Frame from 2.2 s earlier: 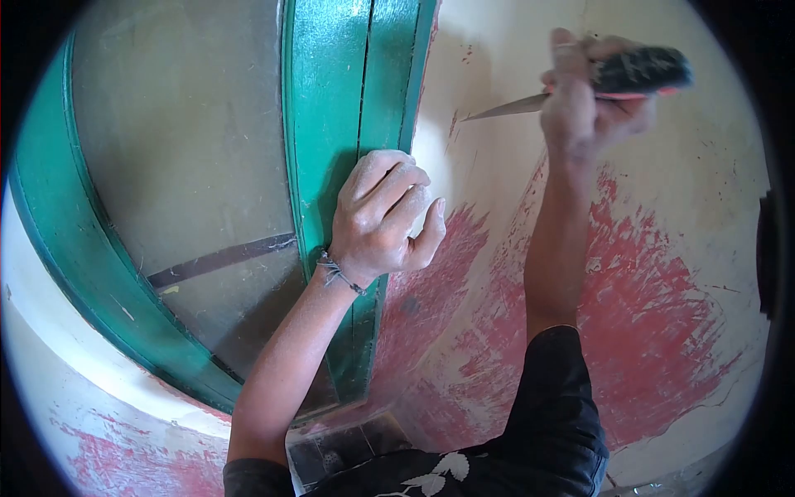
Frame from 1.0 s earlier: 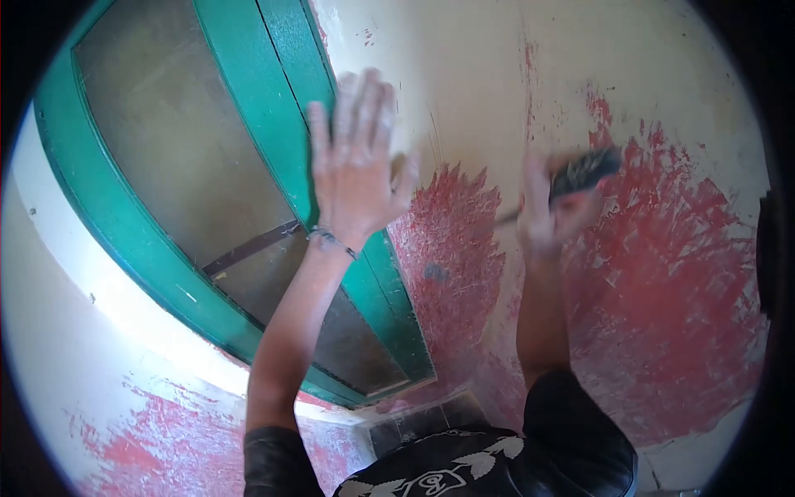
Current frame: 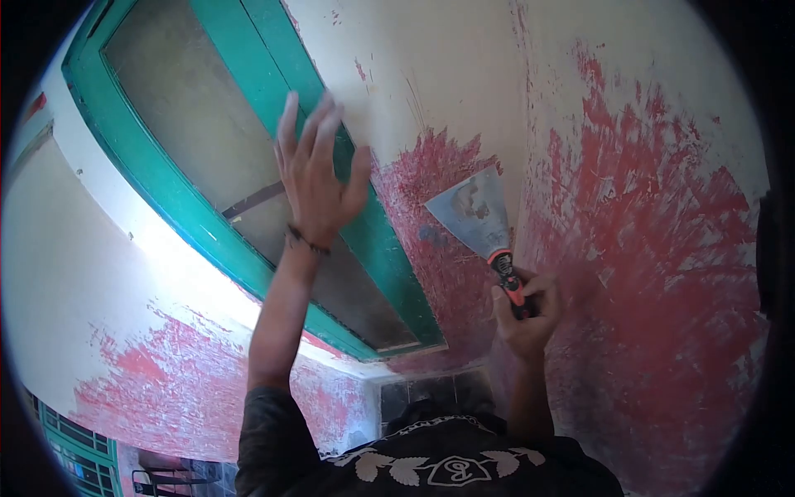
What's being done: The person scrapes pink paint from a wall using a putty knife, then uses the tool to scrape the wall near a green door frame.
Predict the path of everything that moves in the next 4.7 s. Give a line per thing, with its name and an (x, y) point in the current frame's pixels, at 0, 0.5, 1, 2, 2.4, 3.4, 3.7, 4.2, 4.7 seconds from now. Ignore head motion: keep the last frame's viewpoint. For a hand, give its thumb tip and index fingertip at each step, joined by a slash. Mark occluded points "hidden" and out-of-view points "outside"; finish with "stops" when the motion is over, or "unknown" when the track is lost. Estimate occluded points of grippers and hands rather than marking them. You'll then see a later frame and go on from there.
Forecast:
putty knife with black and orange handle: (494, 251) (418, 226) (404, 229) (399, 231) (394, 228) (397, 215) (398, 217) (402, 204) (443, 213)
left hand: (362, 147)/(337, 97) (424, 220)/(438, 197) (412, 222)/(417, 212) (410, 220)/(413, 212) (406, 223)/(409, 212) (406, 212)/(409, 200) (409, 214)/(413, 201) (411, 205)/(417, 185) (446, 219)/(450, 207)
right hand: (497, 292)/(518, 281) (421, 264)/(432, 228) (408, 264)/(418, 229) (398, 265)/(412, 234) (388, 263)/(407, 231) (397, 254)/(410, 222) (399, 252)/(414, 218) (403, 237)/(419, 204) (453, 248)/(462, 220)

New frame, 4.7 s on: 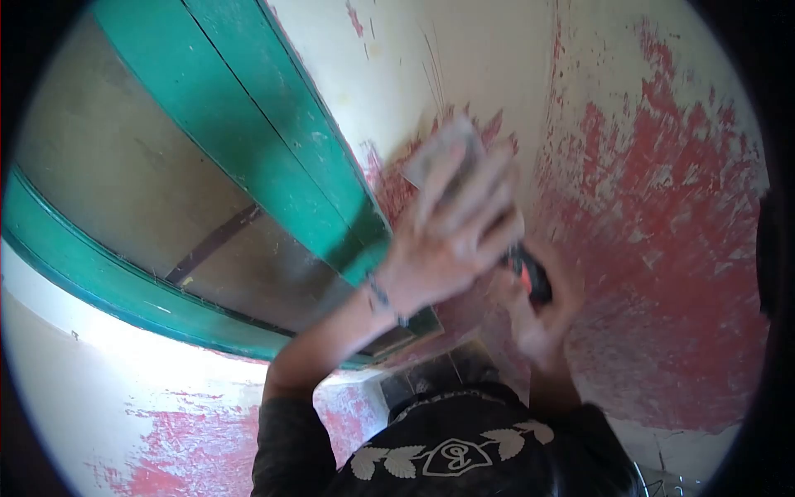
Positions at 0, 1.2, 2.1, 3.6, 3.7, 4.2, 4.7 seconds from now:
putty knife with black and orange handle: (492, 224) (427, 253) (437, 244) (432, 250) (433, 270) (431, 382) (338, 458)
left hand: (494, 229)/(500, 214) (436, 237)/(436, 220) (435, 239)/(448, 209) (445, 256)/(448, 221) (437, 270)/(442, 243) (404, 380)/(388, 364) (306, 437)/(315, 436)
right hand: (513, 268)/(523, 231) (439, 304)/(447, 258) (453, 283)/(460, 227) (450, 310)/(458, 248) (450, 315)/(453, 265) (449, 392)/(443, 387) (360, 467)/(350, 456)

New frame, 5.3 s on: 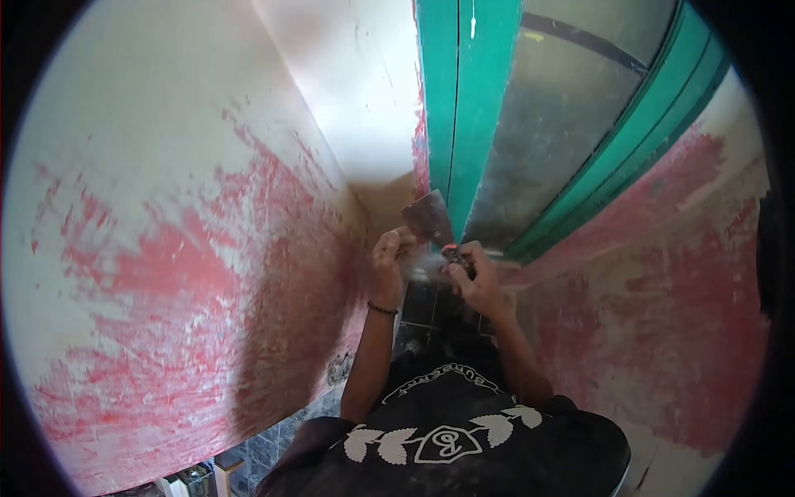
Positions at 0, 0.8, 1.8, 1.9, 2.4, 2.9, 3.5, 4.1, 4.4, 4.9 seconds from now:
putty knife with black and orange handle: (445, 244) (426, 181) (451, 196) (450, 197) (446, 196) (444, 198) (445, 201) (435, 184) (441, 199) (441, 198)
left hand: (389, 232)/(405, 231) (407, 143)/(431, 150) (435, 158)/(455, 165) (434, 160)/(452, 167) (429, 154)/(448, 164) (428, 157)/(447, 165) (424, 159)/(444, 166) (416, 141)/(439, 150) (427, 160)/(445, 168) (423, 157)/(443, 168)
right hand: (452, 267)/(455, 257) (433, 193)/(419, 182) (442, 209)/(444, 199) (440, 210)/(442, 198) (436, 207)/(437, 200) (435, 209)/(436, 201) (437, 207)/(436, 199) (428, 194)/(427, 191) (432, 204)/(433, 202) (433, 204)/(433, 203)

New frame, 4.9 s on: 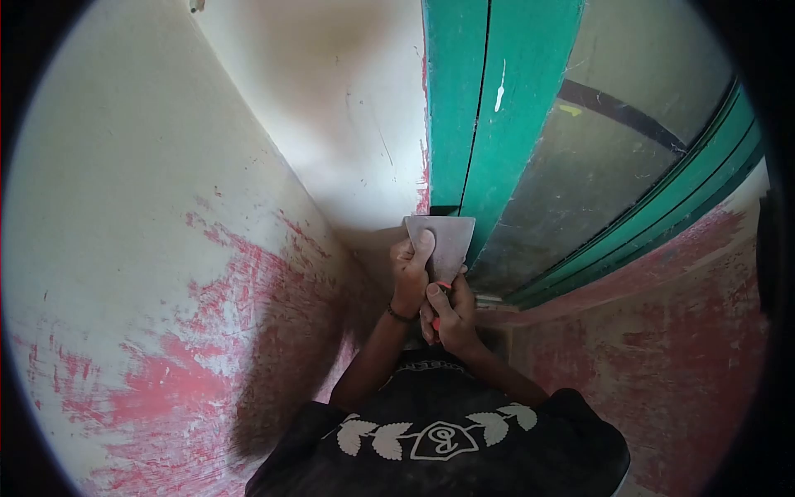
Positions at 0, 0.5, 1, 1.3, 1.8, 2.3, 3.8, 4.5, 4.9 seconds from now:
left hand: (424, 233)/(446, 242) (424, 228)/(446, 238) (425, 232)/(445, 244) (424, 230)/(445, 241) (422, 225)/(443, 234) (420, 227)/(443, 238) (419, 218)/(437, 235) stops

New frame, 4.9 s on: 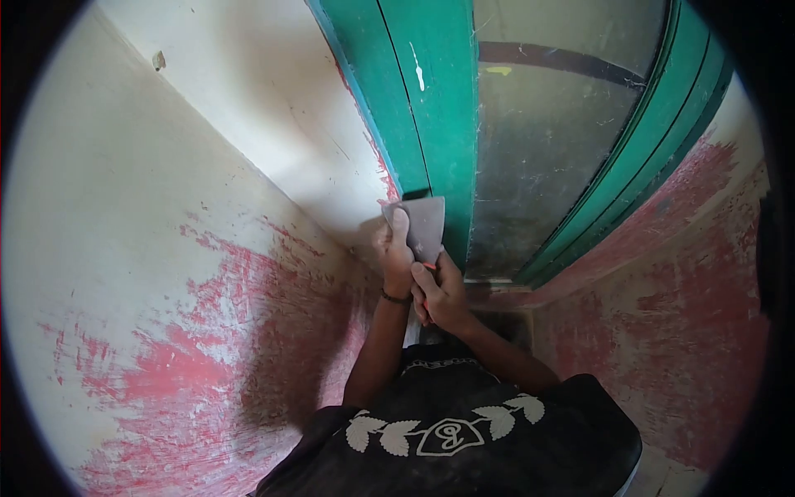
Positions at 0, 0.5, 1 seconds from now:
putty knife with black and orange handle: (424, 260) (420, 253) (414, 243)
left hand: (395, 210)/(413, 220) (389, 202)/(409, 215) (378, 198)/(400, 208)

